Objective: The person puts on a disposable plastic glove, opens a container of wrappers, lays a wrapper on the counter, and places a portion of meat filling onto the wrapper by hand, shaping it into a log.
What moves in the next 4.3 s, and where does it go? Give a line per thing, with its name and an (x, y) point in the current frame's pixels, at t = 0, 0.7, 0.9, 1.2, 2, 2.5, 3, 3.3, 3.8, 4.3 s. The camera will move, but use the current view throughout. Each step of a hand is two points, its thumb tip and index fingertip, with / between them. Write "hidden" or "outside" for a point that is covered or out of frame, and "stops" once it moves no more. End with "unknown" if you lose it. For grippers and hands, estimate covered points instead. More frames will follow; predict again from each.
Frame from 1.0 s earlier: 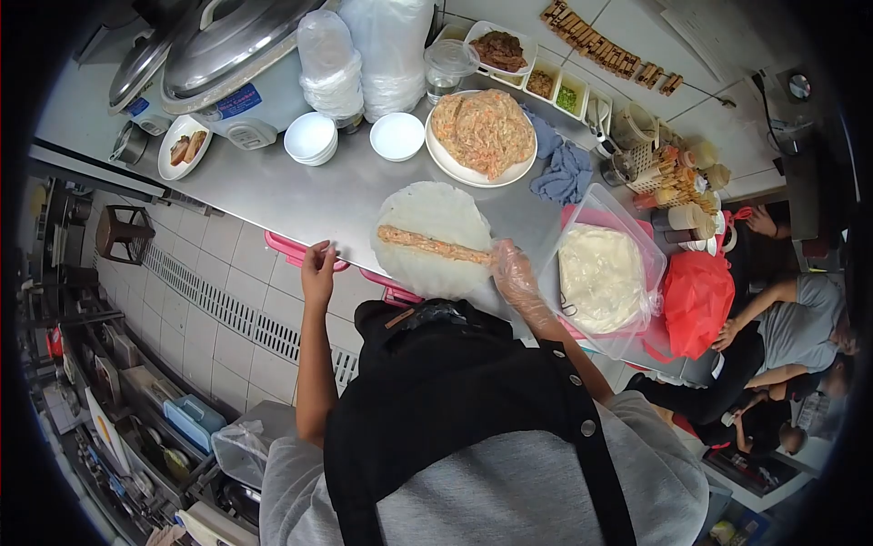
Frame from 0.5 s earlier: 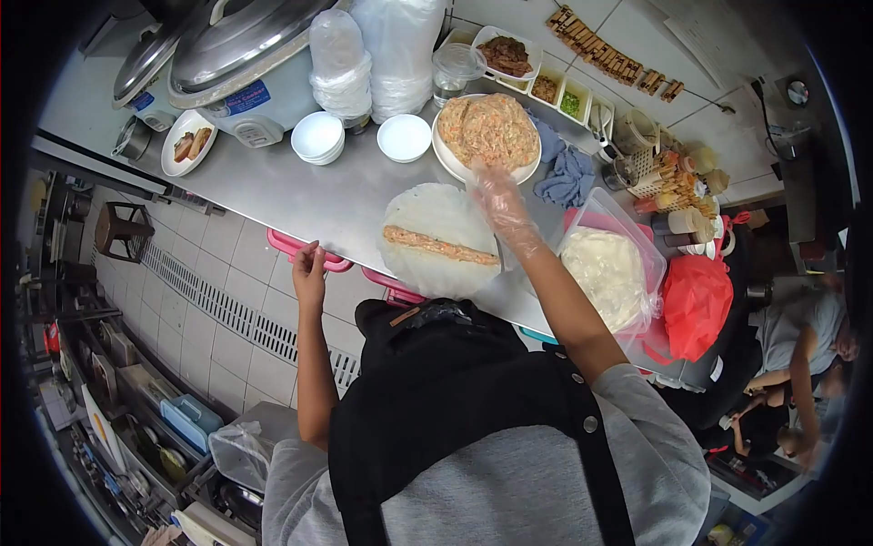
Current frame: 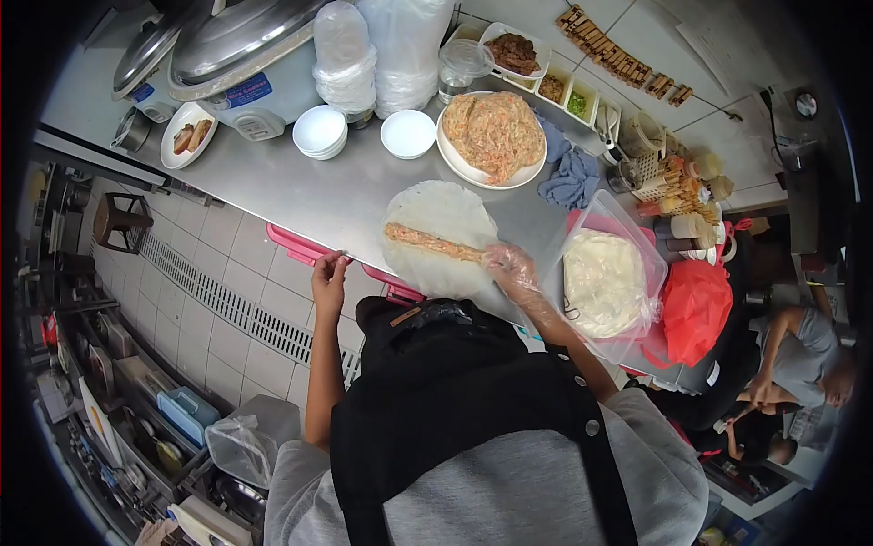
left hand: (342, 254)/(341, 249) (395, 238)/(410, 207) (394, 238)/(410, 207) (481, 241)/(496, 225) (522, 243)/(531, 242) (406, 291)/(422, 272) (410, 285)/(421, 273) (447, 255)/(452, 243) (440, 256)/(449, 231) (433, 255)/(450, 212)
right hand: (488, 261)/(488, 244) (489, 268)/(520, 220) (500, 234)/(529, 208) (558, 222)/(573, 207) (538, 274)/(554, 252) (477, 258)/(482, 227) (478, 257)/(484, 227) (477, 252)/(476, 227) (459, 258)/(469, 218) (461, 258)/(475, 214)

